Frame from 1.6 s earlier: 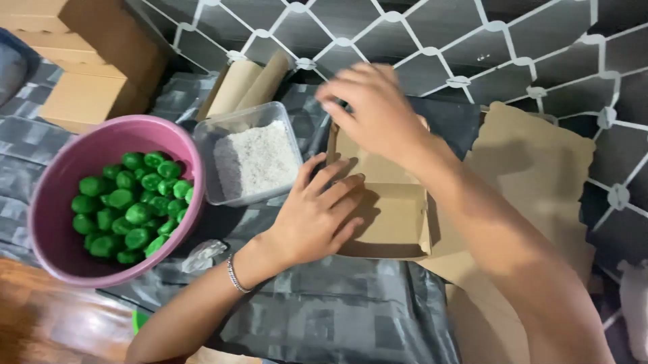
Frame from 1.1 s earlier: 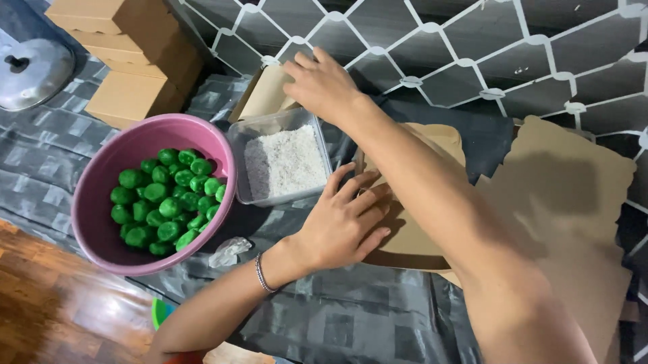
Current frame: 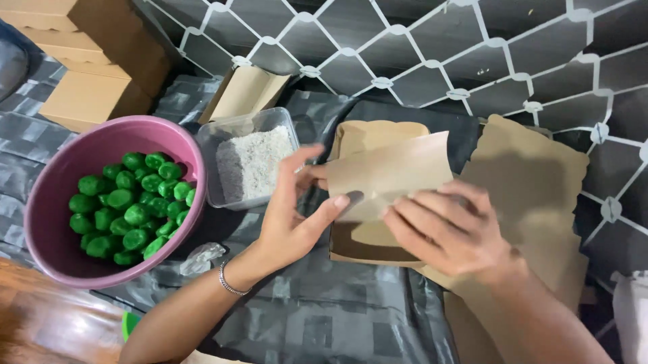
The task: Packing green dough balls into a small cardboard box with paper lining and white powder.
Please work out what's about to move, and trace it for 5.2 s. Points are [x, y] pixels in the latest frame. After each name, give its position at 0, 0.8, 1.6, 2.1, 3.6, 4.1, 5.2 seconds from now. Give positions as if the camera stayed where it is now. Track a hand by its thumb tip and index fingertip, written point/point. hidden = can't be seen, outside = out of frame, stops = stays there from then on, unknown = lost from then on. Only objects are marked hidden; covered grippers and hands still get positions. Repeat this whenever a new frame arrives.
small cardboard box with hinged lid: [379, 197] [379, 197] [385, 193] [384, 192] [375, 188] [366, 180] [368, 178]
brown paper liner sheet: [390, 177] [383, 222] [383, 231] [377, 230] [371, 226] [367, 220] [368, 216]
left hand: [342, 200]/[321, 152] [351, 201]/[357, 194] [350, 262]/[342, 255] [338, 253]/[335, 249] [333, 261]/[327, 265] [348, 260]/[326, 239] [334, 240]/[331, 248]
right hand: [391, 211]/[389, 214] [412, 235]/[394, 223] [415, 239]/[397, 218] [408, 270]/[390, 262] [404, 248]/[414, 256] [405, 246]/[413, 250] [409, 247]/[407, 249]

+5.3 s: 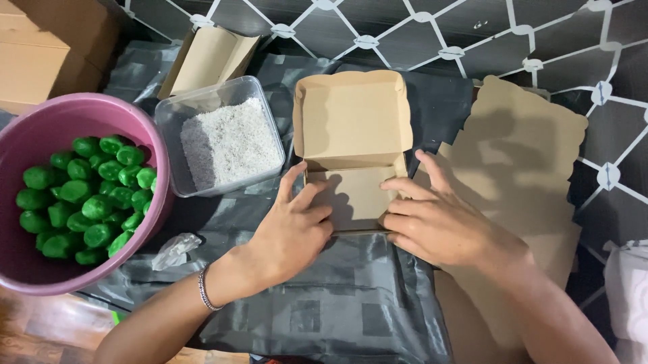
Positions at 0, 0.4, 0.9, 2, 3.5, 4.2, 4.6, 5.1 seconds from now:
small cardboard box with hinged lid: [354, 155] [356, 157] [357, 156] [361, 154] [360, 153] [360, 154] [366, 149] [358, 145]
left hand: [323, 224]/[316, 232] [327, 224]/[330, 224] [326, 218]/[332, 224] [325, 217]/[329, 216] [324, 223]/[327, 222] [305, 218]/[307, 231] [304, 221]/[320, 219] [314, 220]/[315, 223]
right hand: [388, 234]/[399, 231] [368, 228]/[356, 231] [379, 225]/[362, 230] [367, 228]/[348, 215] [361, 236]/[365, 215] [381, 236]/[391, 234] [383, 236]/[376, 208] [376, 241]/[366, 203]

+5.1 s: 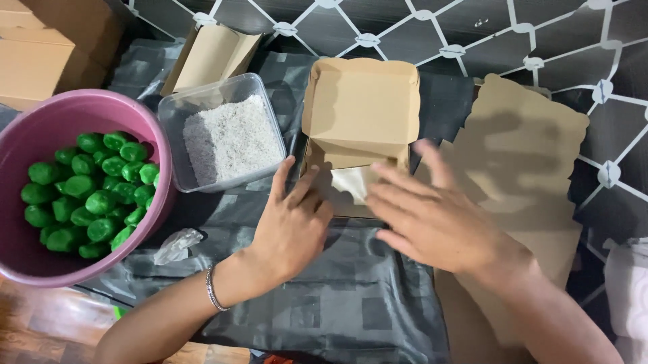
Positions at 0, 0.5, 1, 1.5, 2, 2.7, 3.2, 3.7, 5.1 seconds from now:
small cardboard box with hinged lid: [359, 142] [362, 141] [353, 141] [351, 136] [351, 137] [358, 137] [368, 147] [373, 147] [366, 146]
brown paper liner sheet: [353, 189] [354, 177] [349, 178] [346, 178] [351, 179] [371, 171] [444, 65] [369, 168] [359, 187]
left hand: [316, 216]/[316, 219] [323, 207]/[327, 205] [322, 214]/[325, 215] [317, 214]/[320, 216] [316, 210]/[320, 211] [340, 214]/[338, 158] [318, 199]/[344, 173] [341, 228]/[363, 180] [327, 214]/[327, 221]
right hand: [377, 237]/[367, 199] [362, 235]/[339, 196] [367, 217]/[349, 203] [366, 211]/[357, 188] [378, 209]/[374, 201] [390, 168]/[384, 163] [521, 91]/[528, 90] [397, 199]/[391, 204] [383, 226]/[375, 218]

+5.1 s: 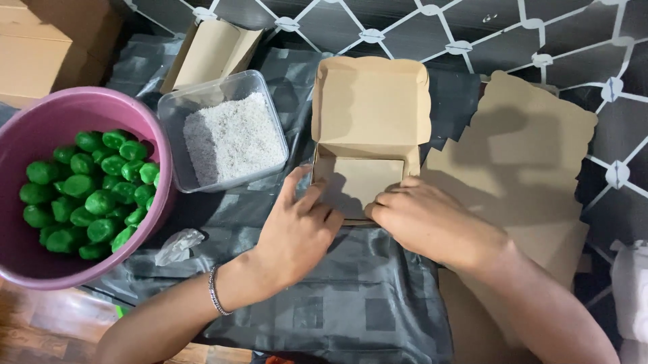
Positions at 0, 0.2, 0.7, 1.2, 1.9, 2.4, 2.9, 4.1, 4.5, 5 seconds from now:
small cardboard box with hinged lid: [370, 145] [369, 144] [357, 140] [355, 137] [353, 136] [351, 136] [354, 138] stops
brown paper liner sheet: [361, 186] [362, 185] [355, 182] [353, 180] [350, 180] [348, 181] [351, 182] hidden [341, 194] [341, 194]
left hand: [329, 214]/[329, 221] [329, 214]/[329, 221] [324, 210]/[328, 210] [326, 213]/[329, 209] [327, 220]/[313, 203] [322, 217]/[312, 205] [321, 217]/[320, 203] [312, 220]/[332, 210] [116, 226]/[115, 234] [108, 223]/[76, 232]
right hand: [386, 226]/[378, 218] [385, 225]/[378, 218] [379, 208]/[375, 217] [364, 227]/[368, 209] [364, 216]/[372, 194] [359, 217]/[363, 205] [372, 226]/[383, 213] [271, 169]/[276, 176] [119, 181]/[120, 188] [127, 204]/[127, 218]

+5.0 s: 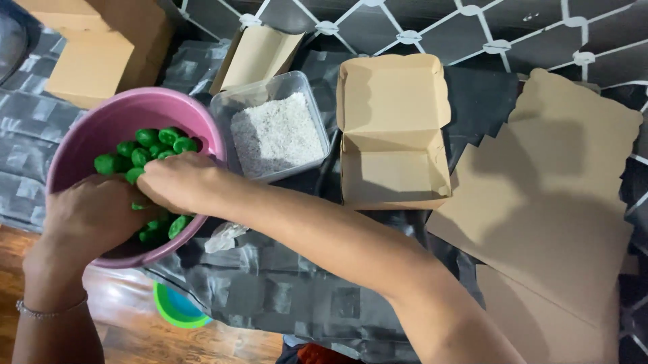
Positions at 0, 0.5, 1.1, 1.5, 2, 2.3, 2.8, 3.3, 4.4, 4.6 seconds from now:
green dough ball: hidden hidden [297, 123] [364, 156] [348, 159] stops
left hand: [161, 207]/[133, 215] [152, 193]/[140, 193] [259, 160]/[256, 153] [346, 200]/[348, 189] [339, 198]/[344, 197] [338, 197]/[343, 197] [328, 198]/[329, 200] [342, 194]/[343, 190] [339, 204]/[344, 190] [327, 203]/[337, 185]
right hand: [177, 191]/[176, 204] [175, 178]/[162, 186] [314, 136]/[307, 116] [374, 165]/[365, 146] [367, 163]/[347, 136] [368, 166]/[360, 143] [381, 166]/[372, 168] [392, 162]/[394, 172] [381, 163]/[368, 170] [359, 153]/[345, 154]

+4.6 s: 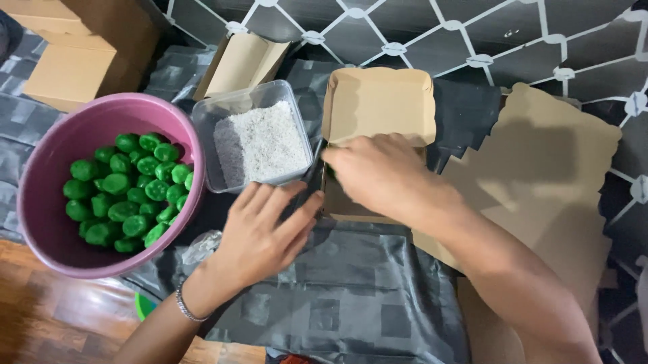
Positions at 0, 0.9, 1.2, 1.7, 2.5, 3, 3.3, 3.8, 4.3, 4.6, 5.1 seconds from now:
green dough ball: [181, 174] hidden hidden hidden [284, 161] [369, 177] [360, 171] [356, 170] [356, 166] stops
left hand: [310, 217]/[320, 199] [161, 201]/[160, 195] [164, 201]/[156, 193] [165, 205]/[153, 191] [271, 186]/[261, 149] [329, 197]/[322, 186] [320, 195]/[319, 187] [318, 197]/[319, 189] [321, 198]/[323, 189] stops
right hand: [344, 166]/[331, 167] [163, 181]/[169, 192] [163, 174]/[169, 188] [157, 173]/[159, 176] [296, 165]/[286, 154] [372, 183]/[357, 169] [366, 182]/[351, 167] [366, 175]/[352, 164] [357, 169]/[365, 165] [359, 171]/[366, 167] [357, 169]/[371, 175]

